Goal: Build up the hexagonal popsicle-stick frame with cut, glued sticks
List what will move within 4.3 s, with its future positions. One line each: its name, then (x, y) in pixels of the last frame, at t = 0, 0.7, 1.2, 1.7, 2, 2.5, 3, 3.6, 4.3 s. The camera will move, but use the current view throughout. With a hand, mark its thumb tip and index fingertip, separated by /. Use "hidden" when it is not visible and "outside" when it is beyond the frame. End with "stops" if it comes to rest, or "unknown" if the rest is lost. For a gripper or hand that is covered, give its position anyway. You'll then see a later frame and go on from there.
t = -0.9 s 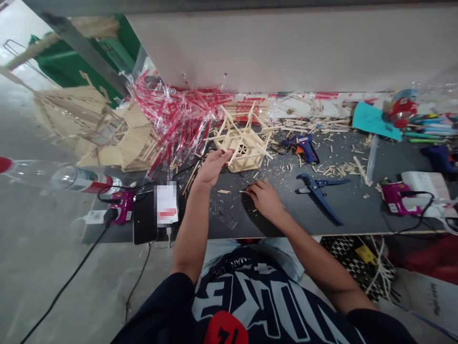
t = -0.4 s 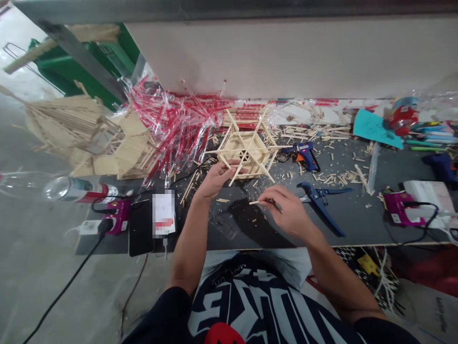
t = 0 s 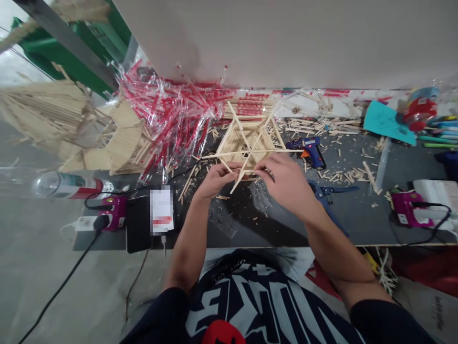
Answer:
short wooden stick: (251, 172) (249, 167) (250, 166) (251, 166) hidden hidden hidden (272, 168) (254, 169)
left hand: (243, 176)/(246, 169) (244, 166)/(244, 170) (246, 164)/(243, 171) (246, 163)/(243, 167) (245, 162)/(242, 171) (240, 157)/(243, 163) (242, 163)/(244, 164) (238, 165)/(241, 164) (242, 167)/(244, 169)
right hand: (258, 169)/(254, 175) (256, 165)/(249, 169) (255, 165)/(249, 169) (258, 165)/(252, 170) (290, 168)/(285, 169) (271, 178)/(266, 179) (271, 179)/(268, 183) (285, 169)/(279, 172) (272, 168)/(259, 171)

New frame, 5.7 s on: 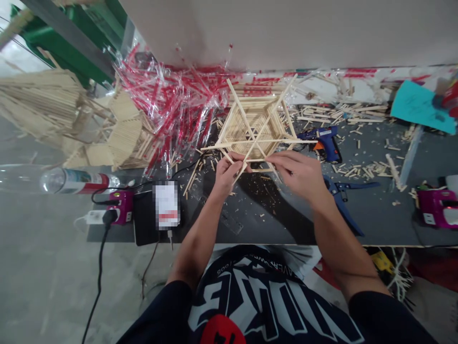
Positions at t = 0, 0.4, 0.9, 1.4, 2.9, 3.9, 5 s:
left hand: (244, 160)/(242, 162) (246, 164)/(242, 164) (248, 159)/(249, 163) (248, 159)/(249, 164) (249, 157)/(248, 160) (249, 156)/(248, 162) (253, 155)/(250, 163)

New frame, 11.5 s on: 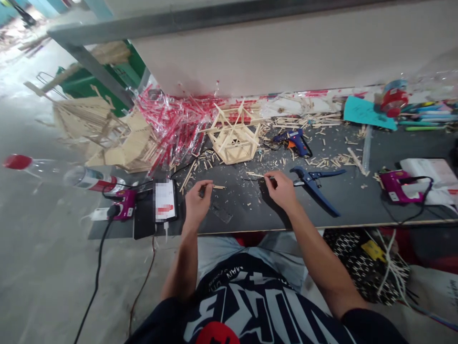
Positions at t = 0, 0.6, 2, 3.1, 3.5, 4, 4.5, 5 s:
clear plastic ruler: (218, 211) (208, 204) (275, 132) (270, 103) (273, 103) (265, 107) (248, 128) (241, 130)
left hand: (208, 181)/(208, 180) (222, 225)/(221, 210) (267, 138)/(274, 152) (214, 120)/(216, 128) (214, 133)/(217, 125) (213, 141)/(216, 129) (215, 145)/(215, 130) (223, 132)/(220, 127)
right hand: (266, 178)/(263, 179) (266, 179)/(264, 179) (269, 136)/(248, 142) (268, 98)/(288, 94) (272, 106)/(292, 93) (261, 115)/(281, 103) (257, 127)/(277, 130) (256, 128)/(278, 132)

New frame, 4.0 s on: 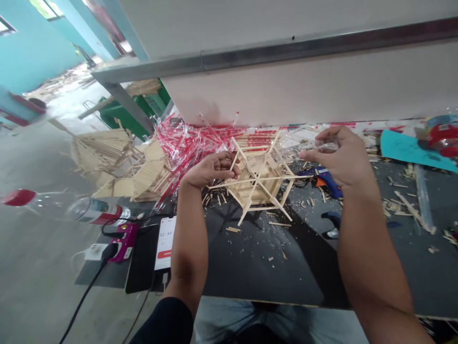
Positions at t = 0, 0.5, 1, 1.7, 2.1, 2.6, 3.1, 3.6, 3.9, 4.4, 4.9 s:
clear plastic ruler: (301, 146) (278, 168) (269, 169) stops
left hand: (235, 179)/(238, 163) (238, 184)/(237, 165) (248, 171)/(244, 163) stops
right hand: (293, 153)/(317, 140) (288, 166)/(311, 169) (286, 167)/(313, 173) (289, 167)/(315, 170) stops

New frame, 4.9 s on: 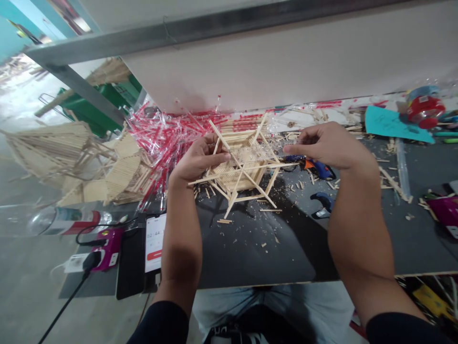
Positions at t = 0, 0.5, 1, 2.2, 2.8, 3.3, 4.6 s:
clear plastic ruler: (255, 153) (254, 153) (254, 154) (255, 154) (255, 154) (255, 154) (287, 226)
left hand: (233, 163)/(223, 151) (233, 162)/(223, 151) (233, 164)/(223, 152) (232, 164)/(223, 152) (233, 163)/(223, 152) (231, 163)/(222, 152) (219, 201)/(215, 209)
right hand: (275, 151)/(302, 154) (276, 151)/(302, 154) (278, 152)/(300, 154) (277, 152)/(301, 153) (275, 152)/(301, 153) (276, 152)/(300, 153) (314, 234)/(327, 244)

